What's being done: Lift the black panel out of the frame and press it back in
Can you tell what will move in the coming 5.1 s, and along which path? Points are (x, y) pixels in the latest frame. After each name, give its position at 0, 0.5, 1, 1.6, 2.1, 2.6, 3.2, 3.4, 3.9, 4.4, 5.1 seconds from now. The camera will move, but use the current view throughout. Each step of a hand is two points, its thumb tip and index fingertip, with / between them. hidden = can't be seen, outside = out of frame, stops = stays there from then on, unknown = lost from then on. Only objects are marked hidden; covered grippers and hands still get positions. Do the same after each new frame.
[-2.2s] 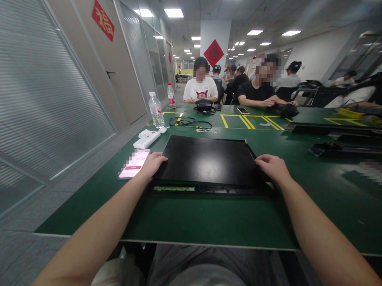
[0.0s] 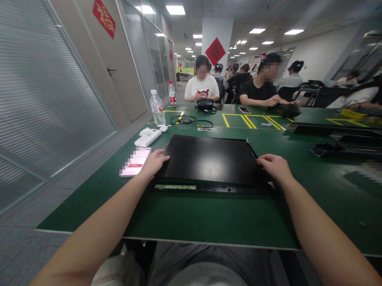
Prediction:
left hand: (170, 158)/(169, 150) (169, 156)/(169, 150) (169, 159)/(169, 155) (169, 161)/(169, 159) (171, 162)/(169, 159) (172, 161)/(168, 158) (171, 162)/(169, 159) (171, 162)/(169, 156) (177, 175)/(179, 163) (168, 184)/(178, 165) (166, 183)/(178, 163)

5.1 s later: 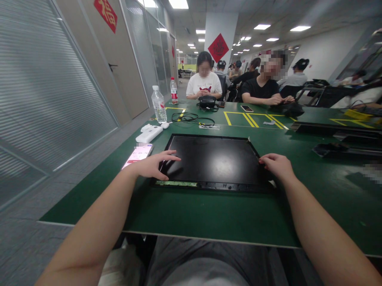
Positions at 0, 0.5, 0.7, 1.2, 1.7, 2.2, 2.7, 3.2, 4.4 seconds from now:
left hand: (166, 179)/(179, 160) (168, 179)/(179, 159) (168, 179)/(179, 159) (173, 161)/(172, 151) (165, 158)/(170, 154) (164, 158)/(169, 154) (164, 158)/(168, 149) (164, 156)/(170, 154) (170, 152)/(171, 151)

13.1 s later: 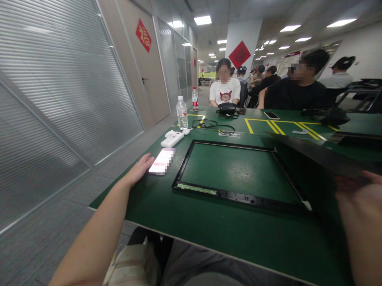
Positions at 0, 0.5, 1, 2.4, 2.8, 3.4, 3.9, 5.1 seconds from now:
black flat panel: hidden hidden (337, 161) (320, 163) (323, 159) (272, 150) (234, 155) (228, 156)
left hand: (154, 157)/(151, 154) (153, 156)/(153, 155) (199, 161)/(198, 153) (203, 169)/(202, 161) (202, 169)/(202, 162) (190, 142)/(193, 144) (181, 148)/(186, 140) (187, 151)/(188, 146)

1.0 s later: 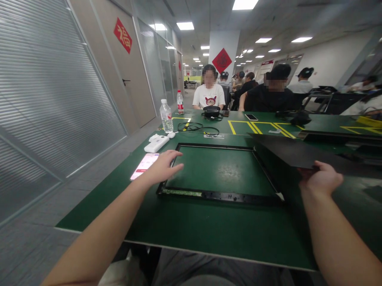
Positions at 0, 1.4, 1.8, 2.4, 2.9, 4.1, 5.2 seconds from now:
black flat panel: (301, 156) (289, 158) (291, 155) (251, 149) (217, 156) (212, 158) (213, 160)
left hand: (183, 165)/(183, 156) (189, 172)/(188, 165) (188, 172)/(188, 165) (174, 146)/(178, 147) (165, 152)/(170, 144) (170, 155)/(172, 150) (176, 160)/(177, 151)
right hand: (312, 164)/(321, 162) (297, 173)/(306, 170) (301, 168)/(310, 167) (305, 164)/(301, 154) (271, 166)/(265, 161) (274, 165)/(274, 162) (274, 166)/(276, 164)

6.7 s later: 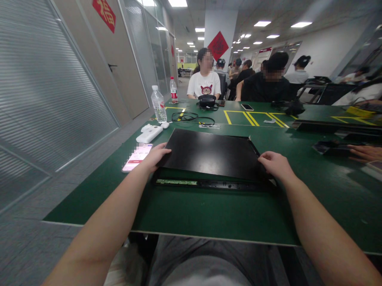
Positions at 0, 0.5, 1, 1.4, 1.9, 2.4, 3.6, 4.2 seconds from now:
left hand: (173, 152)/(175, 144) (172, 153)/(174, 145) (172, 153)/(173, 146) (173, 150)/(172, 145) (173, 151)/(172, 147) (173, 155)/(172, 154) stops

